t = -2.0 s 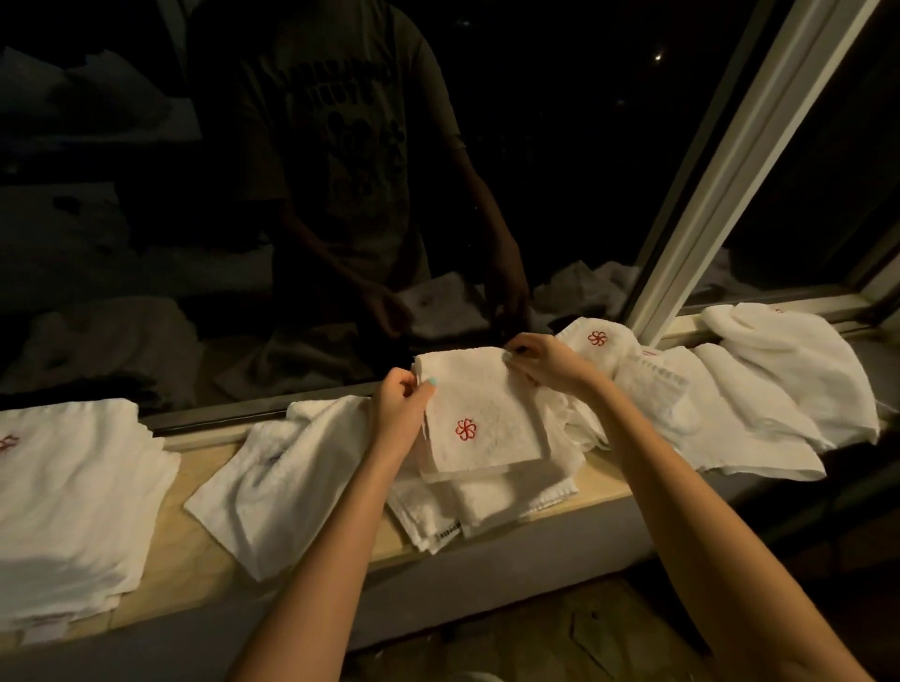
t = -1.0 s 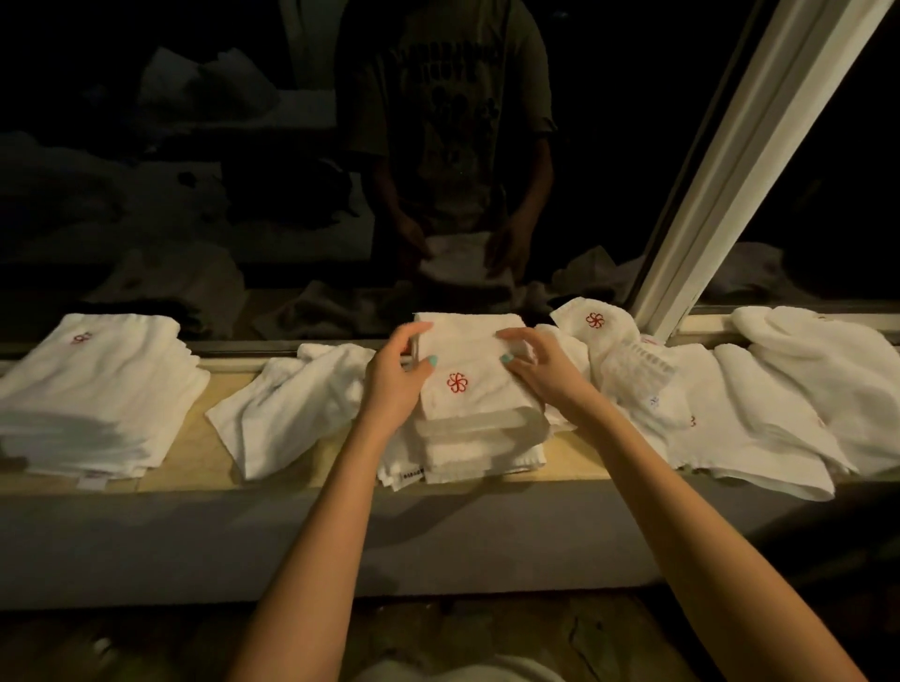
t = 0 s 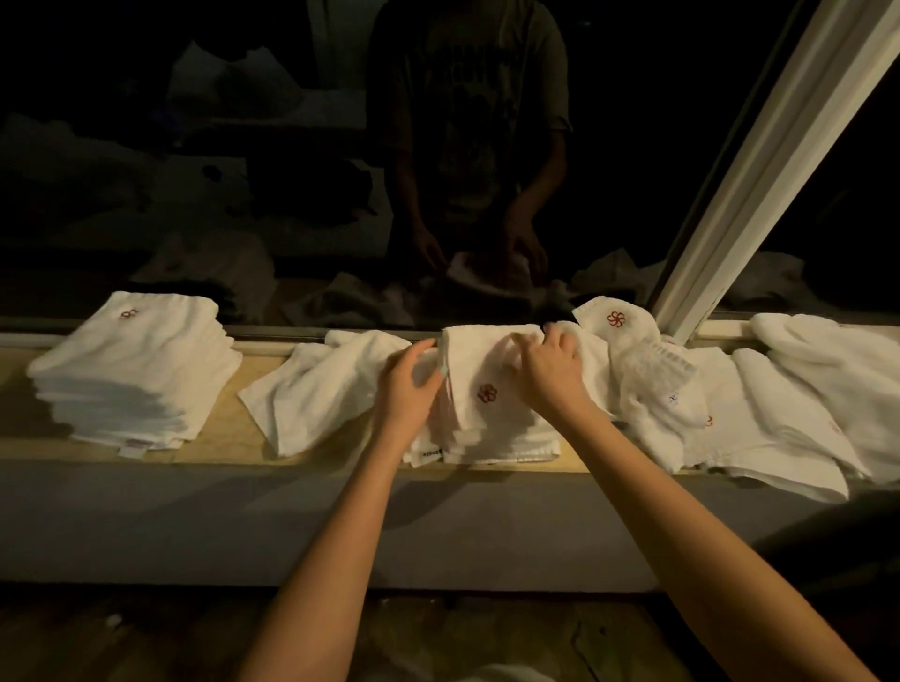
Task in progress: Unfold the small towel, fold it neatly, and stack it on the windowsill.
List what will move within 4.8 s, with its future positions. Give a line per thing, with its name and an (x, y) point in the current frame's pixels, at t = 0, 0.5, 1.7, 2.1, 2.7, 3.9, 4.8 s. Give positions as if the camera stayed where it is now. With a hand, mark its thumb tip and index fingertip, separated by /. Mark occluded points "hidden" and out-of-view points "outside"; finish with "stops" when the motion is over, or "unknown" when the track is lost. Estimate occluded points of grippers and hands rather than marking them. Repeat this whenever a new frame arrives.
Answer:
white towel with red flower: (318, 387) (334, 388) (337, 322) (467, 344) (664, 405) (708, 442) (666, 431)
left hand: (440, 367)/(433, 342) (314, 372)/(314, 366) (290, 140)/(286, 172) (444, 95)/(422, 130) (708, 243)/(710, 209) (740, 312)/(744, 307) (726, 287)/(718, 245)
right hand: (509, 357)/(517, 330) (356, 352)/(373, 321) (374, 182)/(354, 219) (615, 288)/(641, 322) (798, 358)/(766, 318) (780, 349)/(792, 342) (757, 287)/(753, 302)

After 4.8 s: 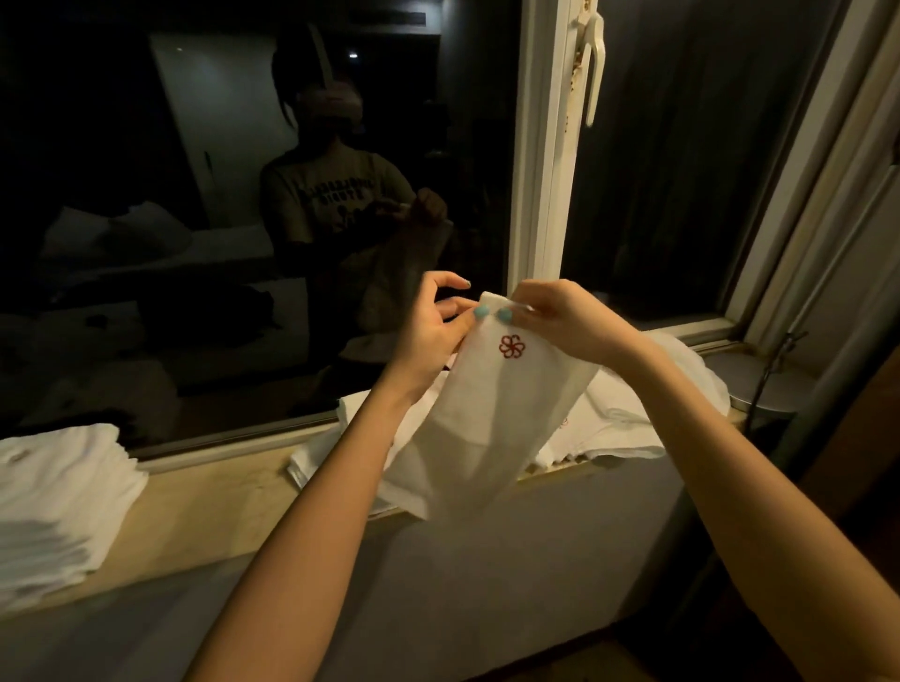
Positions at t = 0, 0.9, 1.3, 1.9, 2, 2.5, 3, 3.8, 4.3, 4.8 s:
white towel with red flower: (485, 411) (505, 416) (445, 402) (439, 395) (440, 402) (400, 406) (381, 400) (399, 406) stops
left hand: (484, 308)/(470, 285) (423, 428)/(401, 428) (339, 396)/(347, 376) (371, 426)/(373, 390) (372, 432)/(372, 391) (364, 400)/(372, 388) (351, 385)/(360, 400) (362, 402)/(357, 407) (354, 408)/(335, 382) (373, 421)/(343, 433)
right hand: (501, 305)/(508, 314) (586, 329)/(590, 337) (528, 338)/(508, 346) (506, 379)/(500, 358) (513, 393)/(504, 363) (429, 394)/(408, 352) (360, 422)/(349, 386) (418, 388)/(411, 363) (415, 388)/(405, 367) (408, 402)/(412, 377)

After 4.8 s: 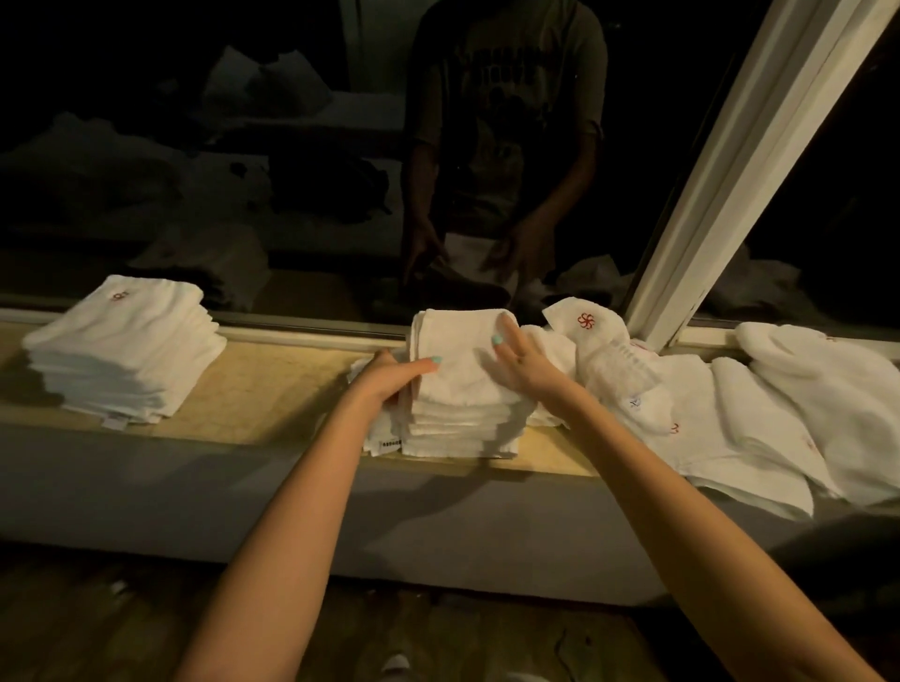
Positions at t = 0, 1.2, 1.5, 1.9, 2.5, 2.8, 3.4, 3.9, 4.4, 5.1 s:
white towel with red flower: (467, 357) (430, 302) (409, 339) (408, 343) (437, 302) (457, 334) (441, 337) (431, 340) stops
stack of folded white towels: (460, 425) (430, 361) (412, 398) (407, 405) (432, 372) (442, 399) (425, 403) (428, 411) stops
left hand: (439, 360)/(407, 359) (396, 315)/(398, 314) (383, 355)/(387, 369) (372, 358)/(366, 372) (396, 316)/(404, 328) (428, 333)/(427, 350) (409, 313)/(374, 291) (419, 361)/(423, 329) (501, 319)/(514, 301) (619, 356)/(617, 356)
right hand: (484, 352)/(497, 322) (444, 272)/(453, 292) (425, 312)/(452, 335) (431, 316)/(435, 349) (458, 278)/(455, 310) (481, 317)/(478, 338) (469, 323)/(477, 348) (448, 344)/(458, 321) (554, 325)/(549, 318) (628, 386)/(624, 372)

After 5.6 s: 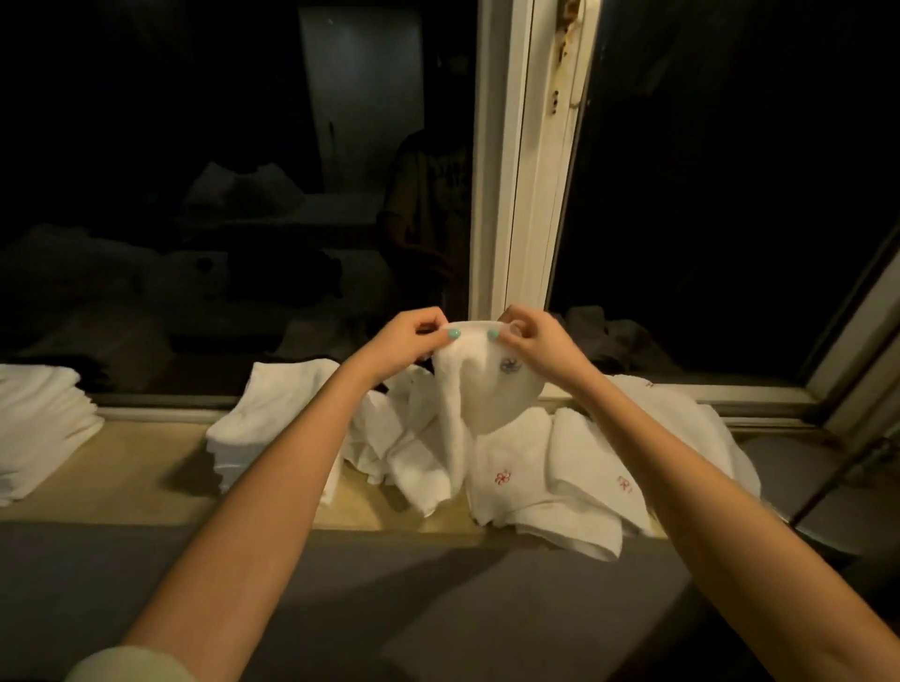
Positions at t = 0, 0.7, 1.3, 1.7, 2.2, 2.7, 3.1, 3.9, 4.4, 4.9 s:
white towel with blue flower: (481, 387) (484, 328) (373, 363) (331, 331) (337, 365) (301, 350) (291, 347) (290, 372) (313, 366) (339, 365)
left hand: (455, 335)/(447, 346) (488, 212)/(464, 215) (347, 210)/(316, 215) (275, 199)/(248, 212) (260, 262)/(284, 259) (275, 233)/(257, 247) (213, 238)/(197, 255) (218, 290)/(222, 280) (225, 298)/(219, 289) (237, 300)/(245, 289)
right hand: (492, 329)/(496, 334) (531, 226)/(523, 215) (413, 248)/(417, 257) (352, 213)/(366, 229) (326, 212)/(333, 203) (305, 334)/(317, 327) (320, 368)/(314, 342) (315, 382)/(317, 392) (355, 376)/(363, 379) (401, 351)/(410, 349)

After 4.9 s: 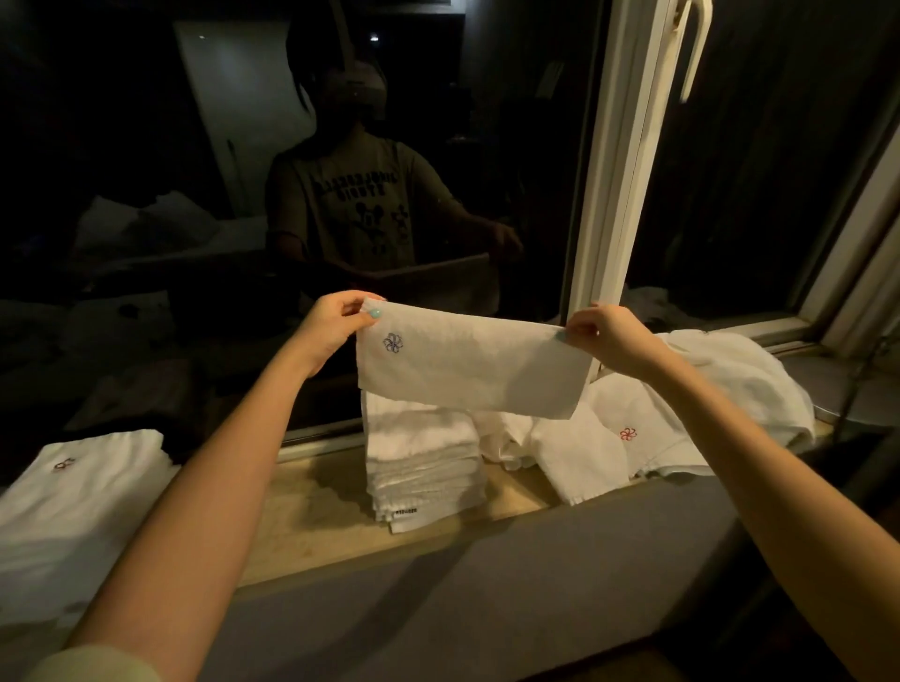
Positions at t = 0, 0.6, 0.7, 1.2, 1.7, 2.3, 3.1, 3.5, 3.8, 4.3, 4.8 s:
white towel with blue flower: (472, 361) (465, 319) (459, 334) (461, 423) (462, 425) (477, 400) (412, 392) (420, 391) (424, 395) (428, 395) (439, 387)
left hand: (378, 313)/(387, 300) (384, 296)/(378, 293) (377, 303)/(375, 304) (379, 438)/(386, 413) (384, 420)/(391, 386) (407, 417)/(408, 376) (379, 367)/(393, 360) (378, 365)/(395, 369) (397, 378)/(402, 377) (390, 368)/(399, 366) (406, 355)/(408, 356)
right hand: (562, 330)/(560, 329) (552, 289)/(553, 290) (546, 305)/(545, 309) (541, 433)/(524, 411) (533, 417)/(522, 390) (550, 406)/(538, 365) (420, 385)/(418, 329) (390, 402)/(389, 346) (416, 372)/(409, 343) (439, 354)/(457, 360) (449, 341)/(470, 358)

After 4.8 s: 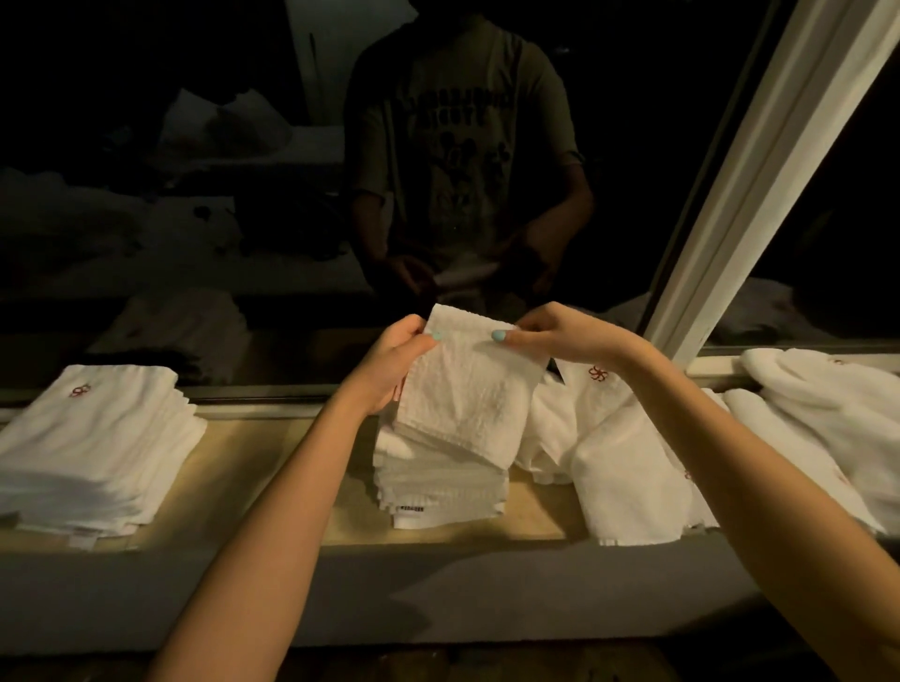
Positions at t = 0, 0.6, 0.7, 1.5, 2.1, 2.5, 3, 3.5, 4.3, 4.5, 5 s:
white towel with blue flower: (470, 385) (490, 374) (486, 385) (477, 389) (486, 391) (479, 391) (452, 370) (440, 393) stops
white towel with red flower: (623, 457) (623, 457) (623, 457) (623, 457) (623, 457) (623, 457) (623, 457) (623, 457) (623, 457) (637, 455) (665, 489)
left hand: (438, 338)/(440, 340) (454, 334)/(459, 338) (451, 344)/(456, 349) (453, 362)/(447, 372) (456, 365)/(464, 376) (461, 375)/(464, 373) (421, 353)/(415, 344) (416, 413)/(419, 373) (498, 372)/(500, 359) (601, 407)/(586, 383) (661, 448)/(645, 456)
right hand: (490, 336)/(515, 354) (522, 346)/(531, 317) (521, 352)/(525, 342) (520, 393)/(526, 348) (554, 420)/(535, 406) (528, 398)/(513, 387) (486, 362)/(487, 325) (460, 391)/(469, 374) (559, 370)/(554, 350) (661, 389)/(655, 372) (684, 430)/(671, 412)

